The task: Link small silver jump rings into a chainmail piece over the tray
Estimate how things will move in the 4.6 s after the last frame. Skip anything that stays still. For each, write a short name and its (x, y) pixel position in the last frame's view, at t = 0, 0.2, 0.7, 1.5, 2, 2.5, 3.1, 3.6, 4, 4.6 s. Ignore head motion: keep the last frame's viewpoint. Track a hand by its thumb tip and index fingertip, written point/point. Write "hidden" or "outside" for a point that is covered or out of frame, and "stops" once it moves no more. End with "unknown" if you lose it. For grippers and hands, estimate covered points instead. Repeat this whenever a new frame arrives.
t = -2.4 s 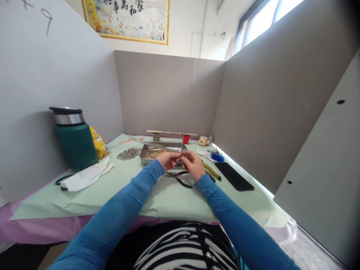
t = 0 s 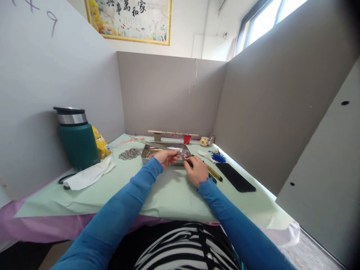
small black-handled pliers: (188, 161) (188, 161) (187, 161) (186, 160) (185, 160) (188, 162) (179, 175) (180, 179) stops
thin silver chainmail piece: (179, 154) (179, 154) (179, 154) (179, 154) (179, 154) (180, 154) (178, 152) (184, 160) stops
left hand: (176, 152)/(178, 153) (178, 153)/(179, 154) (179, 154)/(180, 155) (180, 154)/(180, 155) (180, 153)/(180, 154) (178, 153)/(180, 156) (178, 152)/(177, 153) (189, 164)/(184, 165) (189, 163)/(185, 165) (184, 157)/(183, 160)
right hand: (186, 162)/(186, 162) (186, 162)/(186, 162) (186, 162)/(186, 162) (185, 162)/(185, 163) (185, 162)/(186, 163) (185, 162)/(185, 162) (175, 174)/(177, 174) (186, 160)/(184, 161) (187, 158)/(186, 162) (188, 158)/(186, 153)

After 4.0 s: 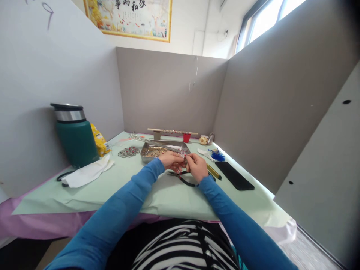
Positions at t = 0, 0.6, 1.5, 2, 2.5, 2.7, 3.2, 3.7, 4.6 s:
left hand: (188, 161)/(185, 163) (184, 156)/(182, 158) (186, 155)/(185, 158) (192, 158)/(193, 156) (186, 156)/(188, 155) (187, 156)/(191, 152) (188, 149)/(187, 155) (185, 148)/(187, 151) (189, 154)/(186, 156)
right hand: (186, 156)/(186, 160) (187, 156)/(186, 151) (187, 157)/(186, 158) (188, 157)/(188, 157) (189, 155)/(188, 155) (189, 154)/(189, 155) (189, 156)/(187, 154) (189, 155)/(186, 156) (187, 153)/(189, 155)

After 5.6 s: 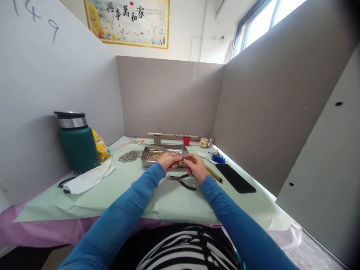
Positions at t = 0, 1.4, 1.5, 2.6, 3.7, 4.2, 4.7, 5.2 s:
small black-handled pliers: (181, 180) (176, 170) (176, 168) (176, 161) stops
thin silver chainmail piece: (183, 157) (172, 151) stops
left hand: (185, 158)/(181, 163) (172, 149)/(173, 150) (172, 149)/(173, 150) (174, 150)/(175, 151) (174, 150)/(175, 151) (172, 150)/(174, 151) (174, 150)/(176, 151) (175, 151)/(176, 151)
right hand: (184, 160)/(185, 158) (174, 160)/(173, 166) (175, 160)/(173, 166) stops

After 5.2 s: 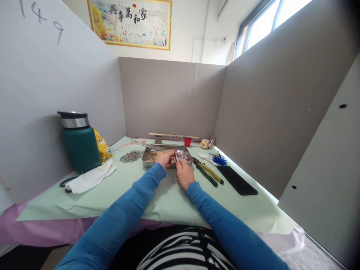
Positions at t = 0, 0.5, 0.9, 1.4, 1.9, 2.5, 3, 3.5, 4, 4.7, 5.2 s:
small black-handled pliers: (177, 160) (177, 160) (178, 160) (175, 165) (168, 180) stops
thin silver chainmail piece: (174, 152) (175, 152) (176, 152) (168, 149) (169, 149) (179, 156) (183, 158) (179, 151) (184, 155) (181, 156) (183, 158)
left hand: (176, 152)/(178, 151) (176, 152)/(177, 151) (176, 151)/(178, 150) (168, 146)/(170, 147) (170, 146)/(172, 146) (177, 156)/(182, 153) (181, 162)/(188, 158) (173, 148)/(175, 147) (184, 155)/(185, 157) (179, 154)/(182, 157) (185, 158)/(186, 163)
right hand: (178, 162)/(176, 168) (179, 162)/(176, 168) (179, 162)/(176, 166) (174, 168)/(175, 167) (169, 175)/(170, 177) (179, 161)/(179, 163) (179, 166)/(178, 169) (191, 153)/(191, 155) (185, 156)/(186, 157) (182, 162)/(182, 156) (184, 157)/(186, 160)

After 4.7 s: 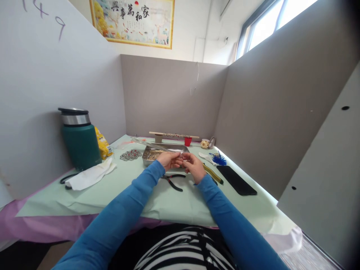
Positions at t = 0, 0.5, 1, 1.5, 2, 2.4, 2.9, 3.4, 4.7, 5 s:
left hand: (179, 153)/(182, 157) (185, 157)/(186, 162) (189, 165)/(186, 165) (190, 163)/(187, 166) (182, 154)/(181, 157) (185, 157)/(183, 159) (182, 158)/(182, 160) (180, 158)/(180, 162) (180, 154)/(179, 160) (186, 157)/(182, 160)
right hand: (182, 162)/(182, 155) (184, 156)/(186, 159) (185, 155)/(188, 159) (185, 156)/(187, 160) (183, 157)/(183, 163) (183, 160)/(184, 164) (185, 156)/(184, 158) (185, 155)/(185, 163) (183, 157)/(183, 161) (186, 154)/(186, 158)

